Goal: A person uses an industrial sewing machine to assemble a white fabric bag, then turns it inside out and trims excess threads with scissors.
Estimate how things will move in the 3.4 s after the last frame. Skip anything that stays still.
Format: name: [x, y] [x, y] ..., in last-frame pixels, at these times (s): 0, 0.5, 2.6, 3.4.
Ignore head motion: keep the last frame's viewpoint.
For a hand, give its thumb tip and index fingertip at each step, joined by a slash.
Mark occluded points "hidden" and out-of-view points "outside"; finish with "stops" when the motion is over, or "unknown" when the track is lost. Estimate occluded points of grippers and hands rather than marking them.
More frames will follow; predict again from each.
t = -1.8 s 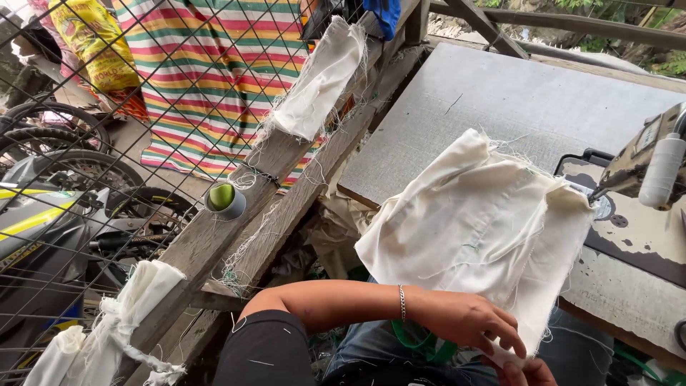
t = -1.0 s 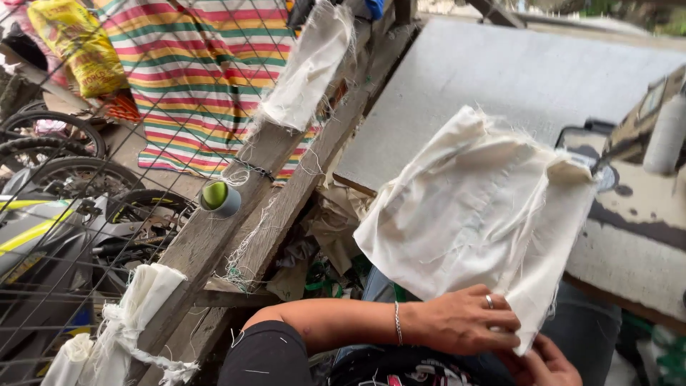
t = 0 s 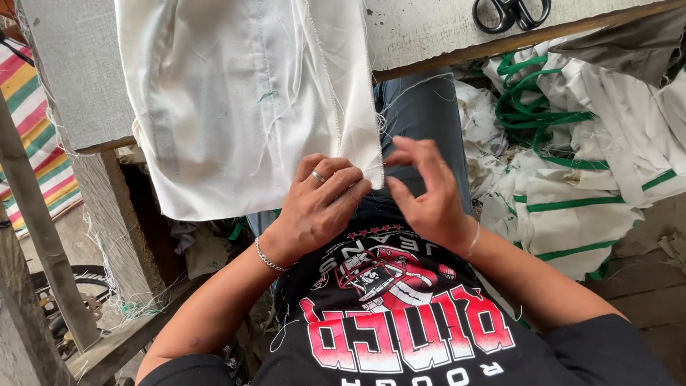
white fabric bag with green handles: [255, 102] [252, 109] outside outside
left hand: [358, 189]/[368, 188] [351, 59]/[350, 20] outside [343, 2]/[339, 11]
right hand: [389, 182]/[389, 149] [382, 189]/[377, 186] outside outside/[352, 3]

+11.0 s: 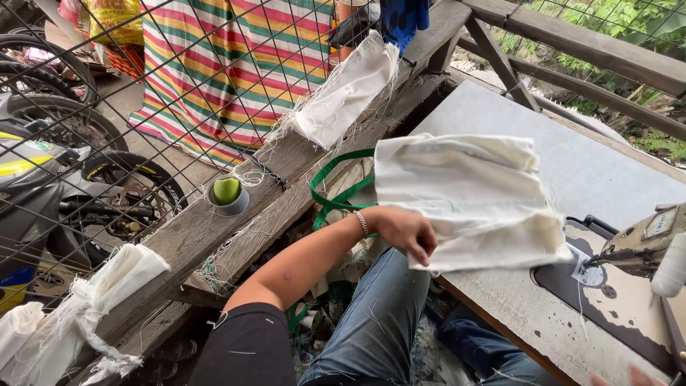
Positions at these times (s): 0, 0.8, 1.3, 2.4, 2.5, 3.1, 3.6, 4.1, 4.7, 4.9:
white fabric bag with green handles: [466, 200] [474, 244] [502, 215] [492, 203] [485, 206] [488, 208] [489, 208] [478, 219] [483, 224] [486, 223]
left hand: [427, 265]/[420, 260] [418, 247]/[446, 220] [474, 230]/[489, 209] [408, 226]/[415, 225] [401, 216]/[405, 220] [403, 205]/[406, 202] [402, 204]/[390, 206] [400, 213]/[388, 212] [404, 212]/[387, 213] [411, 212]/[405, 204]

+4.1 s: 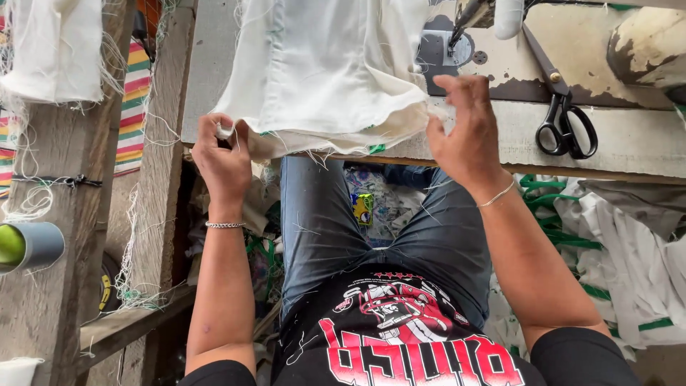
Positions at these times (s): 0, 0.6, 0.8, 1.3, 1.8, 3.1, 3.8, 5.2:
white fabric bag with green handles: [327, 70] [332, 73] [331, 70] [331, 37] [357, 34] [344, 78] [343, 95] [342, 44]
left hand: [245, 120]/[231, 130] [247, 118]/[230, 131] [244, 117]/[229, 113] [387, 140]/[367, 138] [271, 148]/[266, 170] [260, 171]/[254, 173] [299, 208]/[292, 181] [248, 122]/[244, 114]
right hand: [437, 119]/[436, 86] [431, 93]/[430, 90] [419, 98]/[425, 93] [401, 83]/[426, 100] [428, 55]/[446, 67] [475, 105]/[477, 98] [429, 135]/[443, 132] [439, 105]/[440, 69]

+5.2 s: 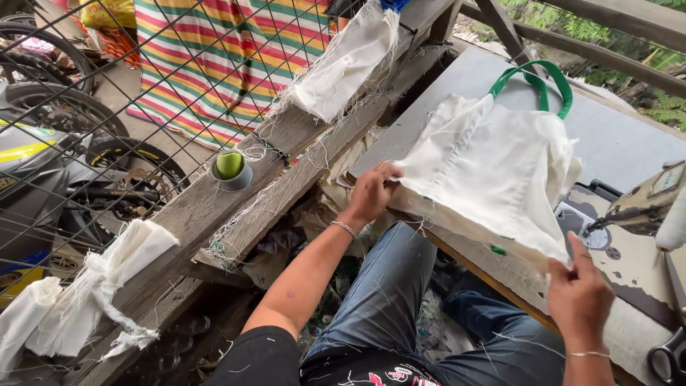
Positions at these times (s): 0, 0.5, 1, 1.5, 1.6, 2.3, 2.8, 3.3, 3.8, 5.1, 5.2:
white fabric bag with green handles: [491, 177] [485, 170] [484, 157] [480, 140] stops
cream fabric piece: hidden hidden hidden hidden hidden hidden hidden [346, 188] [369, 286] [439, 198] [435, 198]
left hand: [396, 186]/[399, 179] [406, 184]/[397, 185] [393, 171]/[397, 153] [397, 292]/[385, 249] [399, 298]/[387, 253] [353, 221]/[355, 216] [367, 183]/[368, 179] [333, 193]/[337, 206] [370, 284]/[359, 281] [489, 275]/[475, 222] [476, 254]/[470, 216]
right hand: [555, 264]/[571, 237] [531, 248]/[538, 251] [519, 234]/[545, 221] outside/[521, 378] outside [468, 202]/[476, 179] [456, 193]/[469, 168] [457, 196]/[470, 173] [455, 197]/[475, 170] [521, 244]/[534, 214] [514, 254]/[530, 209]

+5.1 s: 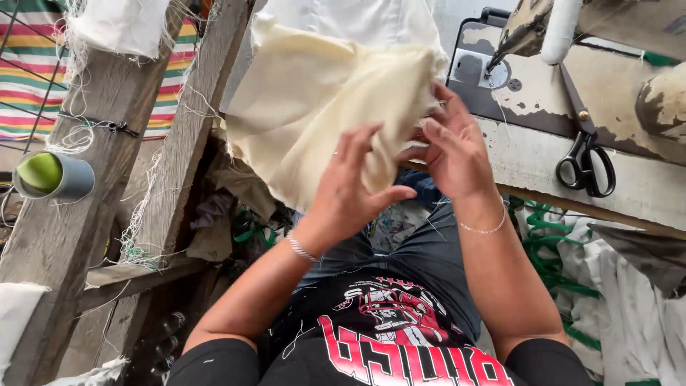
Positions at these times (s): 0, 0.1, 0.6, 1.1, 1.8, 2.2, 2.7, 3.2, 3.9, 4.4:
cream fabric piece: [327, 107] [318, 110] [274, 159] [309, 240] [367, 195] [343, 193] [306, 201] [340, 210] [340, 181] [338, 186]
left hand: [403, 170]/[371, 120] [384, 154]/[362, 116] [245, 91]/[224, 57] [271, 131]/[265, 98] [323, 176]/[318, 153] [301, 150]/[298, 151] [266, 142]/[226, 142] [251, 121]/[251, 121] [305, 93]/[302, 92] [310, 96]/[302, 91]
right hand: [426, 122]/[431, 82] [418, 140]/[422, 80] [358, 164]/[357, 158] [452, 185]/[432, 164] [436, 148]/[453, 143] [399, 162]/[406, 134] [425, 178]/[432, 181] [462, 146]/[461, 153] [380, 278]/[380, 297] [378, 121]/[375, 112]

